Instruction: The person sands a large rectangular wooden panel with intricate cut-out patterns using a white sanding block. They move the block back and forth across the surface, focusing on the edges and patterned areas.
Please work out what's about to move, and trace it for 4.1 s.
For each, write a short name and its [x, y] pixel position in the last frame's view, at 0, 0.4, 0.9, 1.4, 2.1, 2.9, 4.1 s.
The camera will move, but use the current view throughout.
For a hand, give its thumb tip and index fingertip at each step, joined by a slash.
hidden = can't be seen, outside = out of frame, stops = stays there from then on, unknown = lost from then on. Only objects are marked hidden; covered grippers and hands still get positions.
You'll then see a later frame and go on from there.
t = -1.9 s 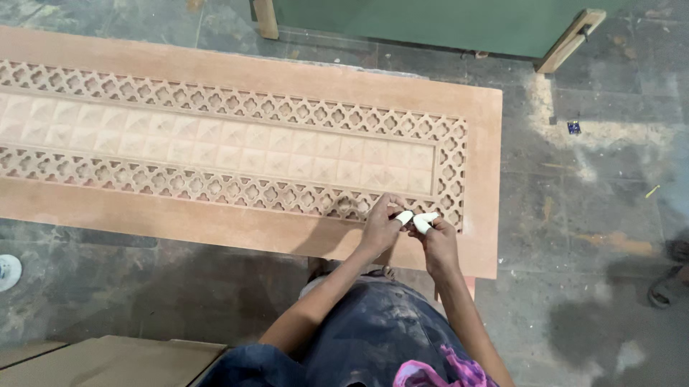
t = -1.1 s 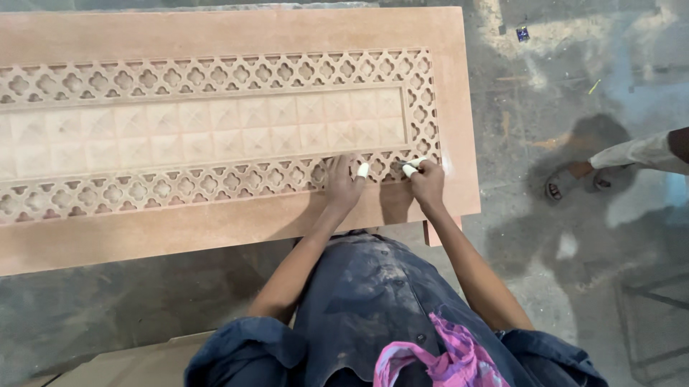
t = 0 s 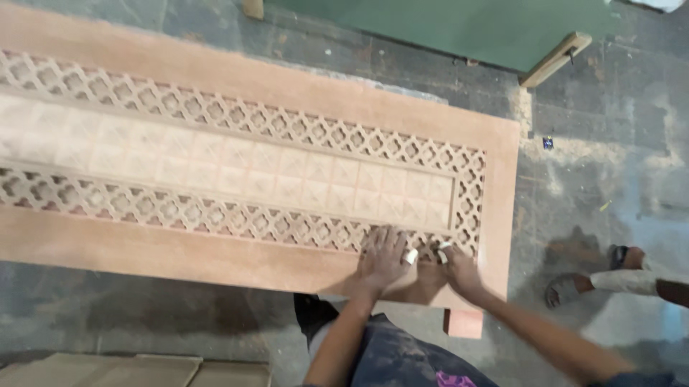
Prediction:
small folded piece of grey sandpaper: [435, 247] [431, 249] [426, 253] [420, 251] [421, 255] stops
left hand: [412, 253]/[404, 232] [408, 255]/[402, 237] [407, 258]/[401, 236] [406, 260]/[400, 234] [400, 266]/[396, 239] [406, 259]/[397, 238] [406, 267]/[398, 241]
right hand: [445, 259]/[441, 251] [443, 264]/[435, 253] [434, 262]/[429, 256] [429, 259]/[427, 255] [427, 269]/[423, 264] [437, 274]/[427, 259] [432, 260]/[428, 255]

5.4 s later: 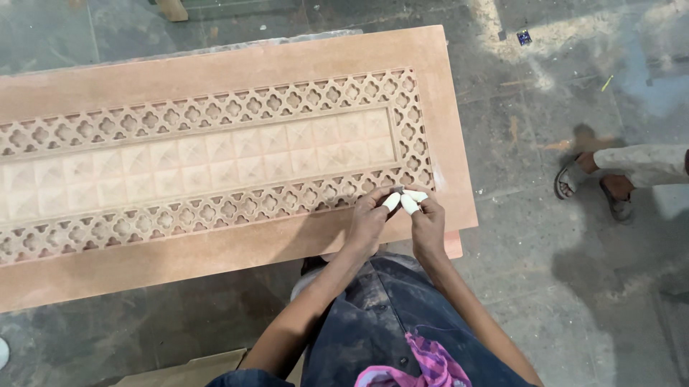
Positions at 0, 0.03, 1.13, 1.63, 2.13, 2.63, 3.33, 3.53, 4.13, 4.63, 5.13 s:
small folded piece of grey sandpaper: [399, 192] [400, 192] [392, 202] [398, 203] [413, 214] [434, 225] [441, 218] [445, 211] [394, 160] [392, 158] [399, 155]
left hand: [392, 205]/[400, 190] [392, 205]/[400, 190] [386, 214]/[392, 204] [390, 215]/[397, 206] [402, 217]/[409, 210] [426, 233]/[433, 225] [437, 224]/[442, 215] [438, 216]/[443, 204] [368, 184]/[361, 181] [371, 177]/[359, 177] [373, 170]/[363, 172]
right hand: [407, 204]/[401, 194] [408, 206]/[402, 195] [401, 213]/[395, 205] [404, 216]/[400, 208] [416, 219]/[418, 208] [443, 235]/[441, 230] [450, 223]/[447, 220] [449, 212]/[448, 206] [400, 168]/[391, 161] [415, 161]/[405, 163] [420, 150]/[404, 158]

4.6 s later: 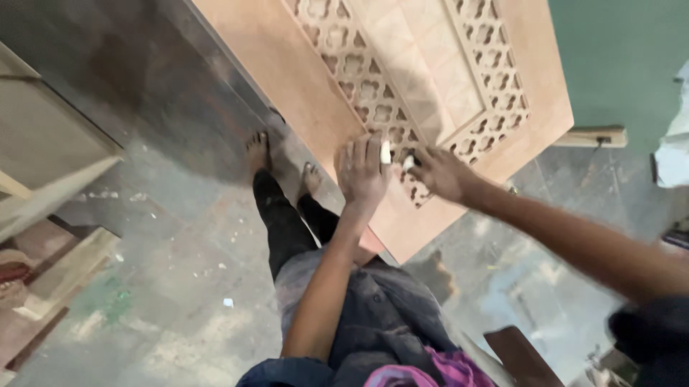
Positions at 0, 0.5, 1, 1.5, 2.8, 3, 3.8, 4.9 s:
small folded piece of grey sandpaper: [408, 157] [410, 161] [409, 161] [414, 160] [416, 160] [416, 169] [460, 130] [437, 226]
left hand: [389, 150]/[383, 136] [397, 147]/[388, 138] [392, 150]/[387, 140] [394, 147]/[388, 138] [401, 162]/[401, 143] [398, 163]/[399, 144] [371, 175]/[374, 165] [393, 175]/[392, 152]
right hand: [416, 181]/[410, 174] [427, 179]/[409, 168] [421, 173]/[413, 165] [417, 177]/[413, 162] [419, 170]/[414, 165] [420, 168]/[420, 167] [459, 138]/[459, 129] [450, 228]/[441, 224]

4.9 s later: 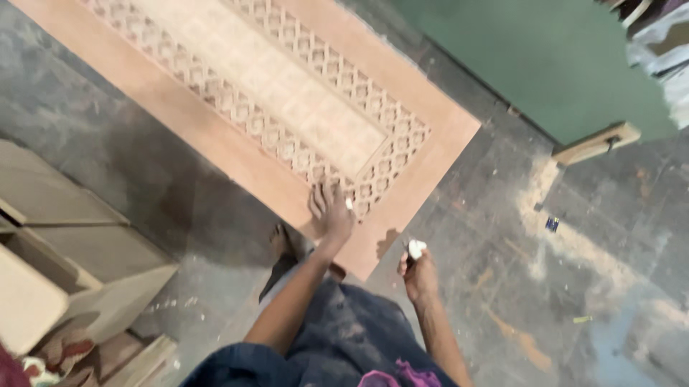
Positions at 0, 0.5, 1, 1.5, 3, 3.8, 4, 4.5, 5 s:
small folded piece of grey sandpaper: [408, 245] [403, 226] [385, 200] [389, 196] [386, 205] [380, 207] [377, 205] [361, 215] [342, 178]
left hand: [350, 201]/[339, 180] [370, 212]/[374, 201] [371, 212]/[377, 204] [375, 204]/[388, 188] [367, 210]/[377, 204] [363, 220]/[376, 209] [358, 223]/[373, 214] [347, 222]/[357, 216] [318, 178]/[301, 163]
right hand: [421, 245]/[411, 242] [406, 235]/[402, 223] [394, 209]/[393, 198] [406, 209]/[407, 189] [384, 214]/[383, 204] [382, 219]/[382, 209] [380, 221]/[380, 213] [369, 225]/[366, 223] [340, 187]/[351, 185]

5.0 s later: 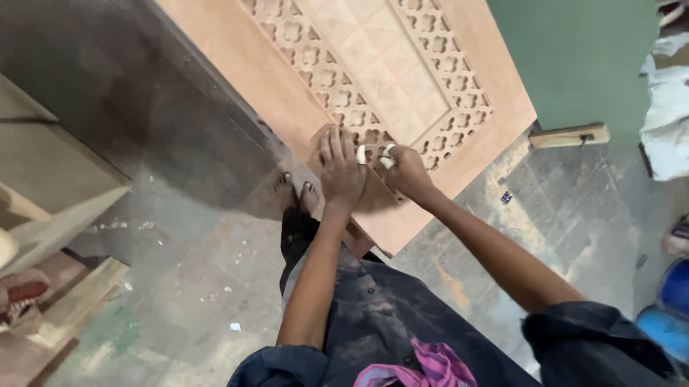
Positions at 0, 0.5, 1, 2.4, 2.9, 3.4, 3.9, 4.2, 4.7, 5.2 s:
small folded piece of grey sandpaper: [382, 153] [393, 158] [404, 155] [404, 162] [401, 161] [393, 161] [386, 160] [383, 169] [384, 165] [419, 153]
left hand: [361, 151]/[345, 129] [366, 156]/[353, 132] [363, 156]/[354, 132] [375, 166]/[359, 147] [374, 172]/[358, 145] [363, 166]/[351, 144] [362, 160]/[351, 141] [359, 162]/[347, 146] [356, 163]/[344, 144] [357, 160]/[340, 139]
right hand: [378, 163]/[390, 163] [403, 167]/[394, 160] [405, 154]/[397, 158] [418, 173]/[410, 165] [413, 172]/[403, 163] [405, 173]/[397, 166] [392, 175]/[392, 165] [392, 178]/[391, 176] [393, 180]/[392, 176] [430, 164]/[420, 158]

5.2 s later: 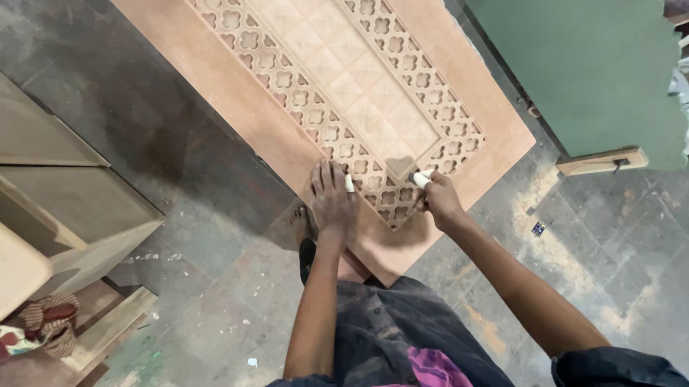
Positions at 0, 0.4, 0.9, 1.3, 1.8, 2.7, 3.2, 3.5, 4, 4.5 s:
small folded piece of grey sandpaper: [413, 175] [377, 171] [365, 168] [365, 167] [371, 166] [402, 196] [372, 208] [379, 206] [371, 211] [360, 200]
left hand: [350, 183]/[334, 163] [354, 186]/[338, 164] [353, 185]/[341, 163] [354, 184]/[338, 163] [351, 187]/[339, 164] [353, 188]/[341, 168] [369, 220]/[377, 207] [378, 216]/[380, 203] [356, 222]/[370, 213] [343, 206]/[357, 199]
right hand: [424, 185]/[415, 180] [382, 182]/[375, 168] [365, 176]/[364, 168] [369, 172]/[368, 168] [382, 179]/[373, 170] [414, 200]/[405, 192] [377, 224]/[378, 204] [385, 215]/[385, 201] [375, 219]/[373, 208] [359, 207]/[362, 199]

